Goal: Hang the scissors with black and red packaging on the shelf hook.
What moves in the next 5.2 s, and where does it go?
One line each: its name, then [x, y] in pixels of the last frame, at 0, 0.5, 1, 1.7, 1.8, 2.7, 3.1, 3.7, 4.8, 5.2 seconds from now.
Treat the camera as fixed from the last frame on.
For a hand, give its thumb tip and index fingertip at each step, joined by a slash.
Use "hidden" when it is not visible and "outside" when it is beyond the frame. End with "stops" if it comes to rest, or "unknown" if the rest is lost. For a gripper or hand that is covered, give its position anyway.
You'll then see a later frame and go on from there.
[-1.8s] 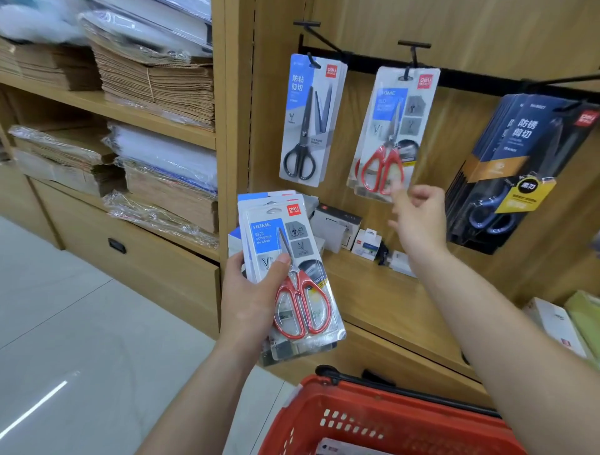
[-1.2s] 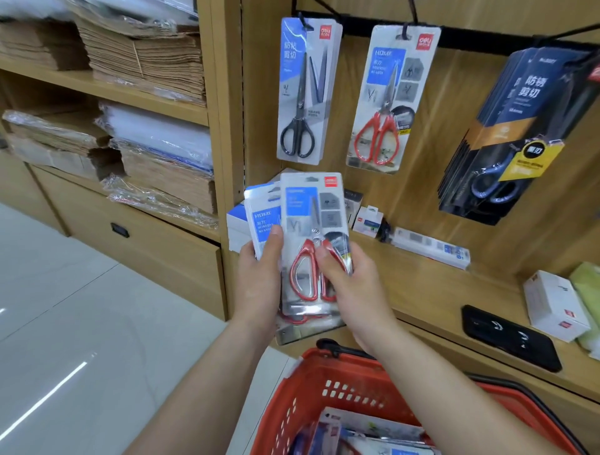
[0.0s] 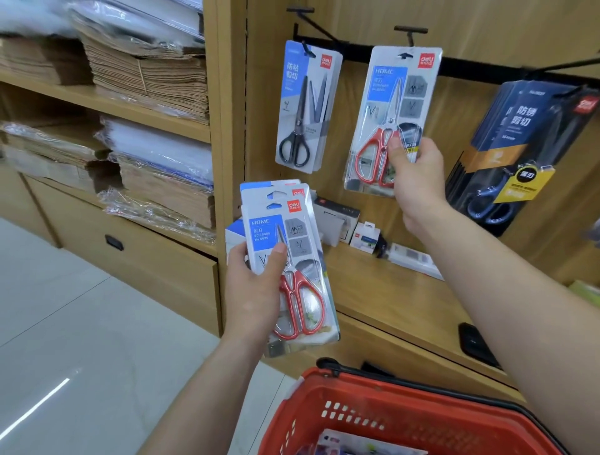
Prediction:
small red-handled scissors pack: [290, 270] [295, 270] [313, 262] [395, 168] [400, 139] [385, 122] stops
large red-handled scissors pack: hidden hidden [269, 248] [294, 273] [295, 271] [312, 277] [409, 283] outside hidden outside
black-handled scissors pack: hidden hidden hidden hidden hidden [263, 224] [327, 283] [577, 234] outside outside
left hand: [280, 240]/[266, 242] [286, 247]/[275, 246] [273, 246]/[278, 247] [273, 246]/[271, 246] [274, 245]/[272, 245] [290, 252]/[284, 248] [320, 275]/[317, 265] outside outside outside
right hand: [394, 133]/[392, 136] [365, 208]/[371, 207] [317, 259]/[311, 252] [397, 178]/[393, 173] [400, 151]/[397, 147] [311, 296]/[317, 276] [404, 314]/[414, 293] outside unknown

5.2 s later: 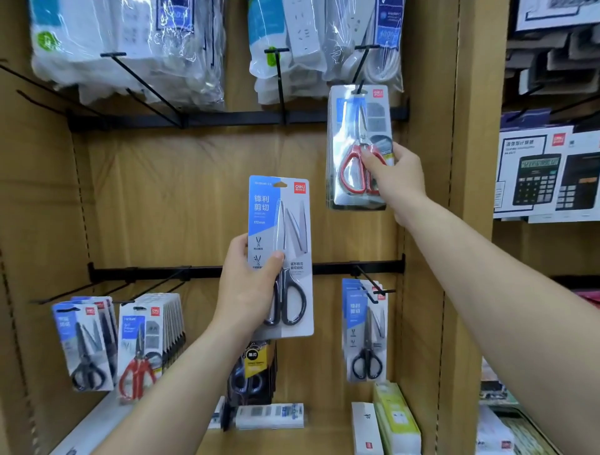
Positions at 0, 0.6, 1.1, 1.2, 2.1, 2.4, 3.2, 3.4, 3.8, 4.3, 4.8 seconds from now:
large red-handled scissors pack: [362, 147] [365, 189] [365, 189] [365, 189] hidden hidden hidden hidden hidden hidden hidden
black-handled scissors pack: [281, 256] [356, 337] [381, 361] [383, 360] [373, 375] stops
left hand: [278, 247]/[264, 234] [346, 335]/[344, 318] [355, 368]/[336, 342] [351, 371]/[335, 344] outside outside outside outside outside outside outside
right hand: [361, 148]/[367, 146] [364, 358]/[370, 335] [393, 380]/[394, 352] [396, 376]/[395, 351] outside outside outside outside outside outside outside

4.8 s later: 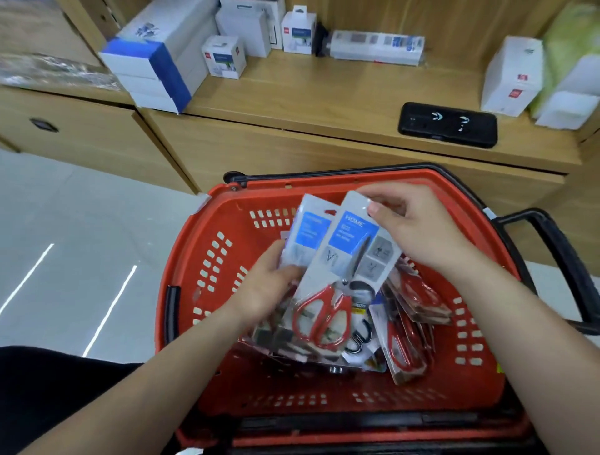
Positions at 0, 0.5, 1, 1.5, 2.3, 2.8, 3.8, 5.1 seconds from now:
large red-handled scissors pack: [298, 258] [326, 283] [282, 270] [282, 267] [302, 248] hidden hidden hidden
large red-handled scissors pack: [343, 272] [287, 285] [242, 272] [243, 273] [258, 255] [296, 274] hidden [245, 133]
black-handled scissors pack: [321, 314] [321, 314] [305, 308] [303, 301] [365, 222] [334, 218] [291, 208] [337, 200]
black-handled scissors pack: hidden hidden hidden [331, 326] [399, 210] [366, 216] [321, 254] [274, 237]
black-handled scissors pack: hidden hidden hidden [346, 340] [410, 273] [384, 262] [323, 295] [289, 325]
left hand: [303, 265]/[305, 254] [301, 282]/[287, 262] [256, 262]/[240, 246] [257, 266]/[240, 249] [267, 240]/[259, 218] [312, 253]/[300, 230] [264, 209]/[277, 211] [277, 200]/[261, 186]
right hand: [368, 204]/[351, 191] [363, 220]/[361, 209] [314, 308]/[334, 274] [306, 302]/[313, 281] [398, 259]/[398, 234] [370, 249]/[362, 231] [335, 250]/[336, 220] [371, 254]/[368, 233]

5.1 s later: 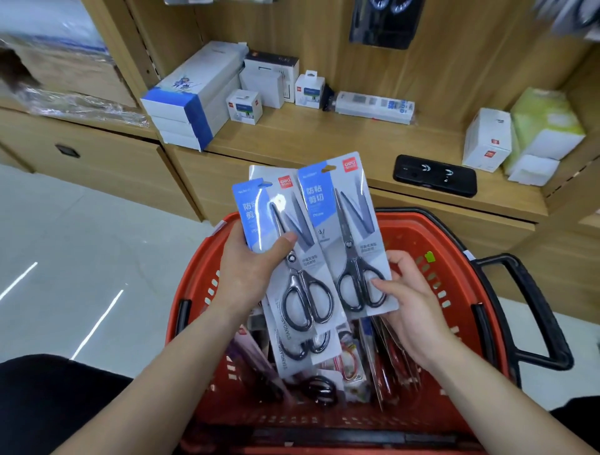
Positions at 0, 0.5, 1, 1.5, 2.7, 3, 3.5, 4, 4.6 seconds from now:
large red-handled scissors pack: hidden hidden [181, 57] [83, 10] [79, 40] [80, 45] [70, 15] [68, 35] [62, 30]
large red-handled scissors pack: [270, 176] [272, 163] outside outside [9, 16] [27, 23] [15, 34] outside outside
black-handled scissors pack: [348, 236] [369, 257] outside outside outside stops
black-handled scissors pack: [290, 265] [259, 279] [82, 96] outside outside outside outside outside outside
black-handled scissors pack: [302, 342] [288, 357] [223, 223] [164, 185] [167, 184] [165, 191] [121, 137] [121, 139] [116, 135]
left hand: [293, 233]/[279, 220] [278, 226]/[261, 211] [145, 85]/[136, 82] [69, 61]/[59, 63] [62, 76]/[61, 86] [54, 70]/[68, 87] [69, 69]/[60, 83] [57, 76]/[48, 89] [48, 72]/[39, 84]
right hand: [371, 284]/[369, 266] [376, 276]/[381, 261] [288, 80]/[296, 73] outside [86, 55]/[106, 55] [101, 130]/[113, 106] [130, 83]/[167, 99] [169, 63]/[181, 63] outside

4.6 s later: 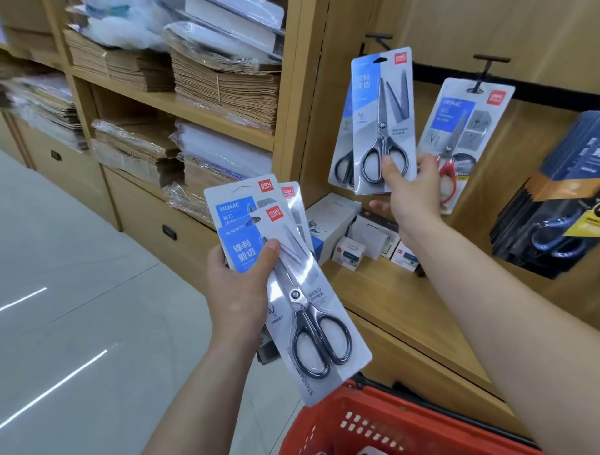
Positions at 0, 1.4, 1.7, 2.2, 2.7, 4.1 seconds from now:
large red-handled scissors pack: [294, 211] [299, 214] [301, 229] [304, 254] [301, 239] [300, 311]
large red-handled scissors pack: [241, 202] [247, 207] [268, 263] [274, 264] [275, 261] [336, 267]
black-handled scissors pack: [383, 122] [375, 132] [375, 132] [375, 132] [375, 132] hidden
black-handled scissors pack: [295, 298] [299, 295] [326, 277] [364, 228] [376, 123] [369, 127]
left hand: [273, 239]/[250, 238] [254, 232]/[261, 237] [269, 243]/[262, 242] [264, 237]/[253, 236] [263, 234]/[254, 234] [294, 247]/[300, 254]
right hand: [386, 154]/[398, 155] [303, 305]/[306, 296] [325, 286]/[328, 282] [362, 237]/[371, 230] [377, 140]/[387, 131] [355, 283]/[357, 282]

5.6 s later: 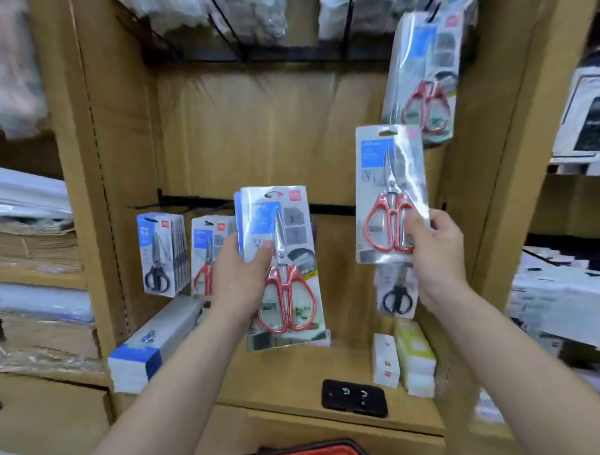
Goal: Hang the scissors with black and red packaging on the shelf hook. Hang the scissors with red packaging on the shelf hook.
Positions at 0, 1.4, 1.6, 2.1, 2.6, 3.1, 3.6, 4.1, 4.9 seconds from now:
large red-handled scissors pack: [283, 267] [341, 186] [346, 179] [423, 117] [432, 69] [428, 84] stops
large red-handled scissors pack: [392, 194] [447, 55] [447, 55] [447, 55] hidden hidden hidden hidden hidden
black-handled scissors pack: [239, 225] [304, 139] [300, 150] [315, 180] [318, 168] [317, 181] [338, 201] [382, 275] [414, 281]
left hand: [267, 238]/[265, 234] [333, 152]/[327, 149] [329, 147]/[317, 147] [310, 150]/[302, 148] [314, 137]/[309, 133] [314, 154]/[307, 148] [331, 174]/[327, 171] [351, 259]/[331, 238] [379, 311]/[366, 286]
right hand: [409, 210]/[405, 216] [345, 188]/[356, 171] [359, 178]/[370, 165] [434, 115]/[445, 106] [445, 61]/[446, 59] [434, 130]/[453, 119] [338, 218]/[350, 199] [383, 284]/[393, 265] [421, 288]/[422, 276]

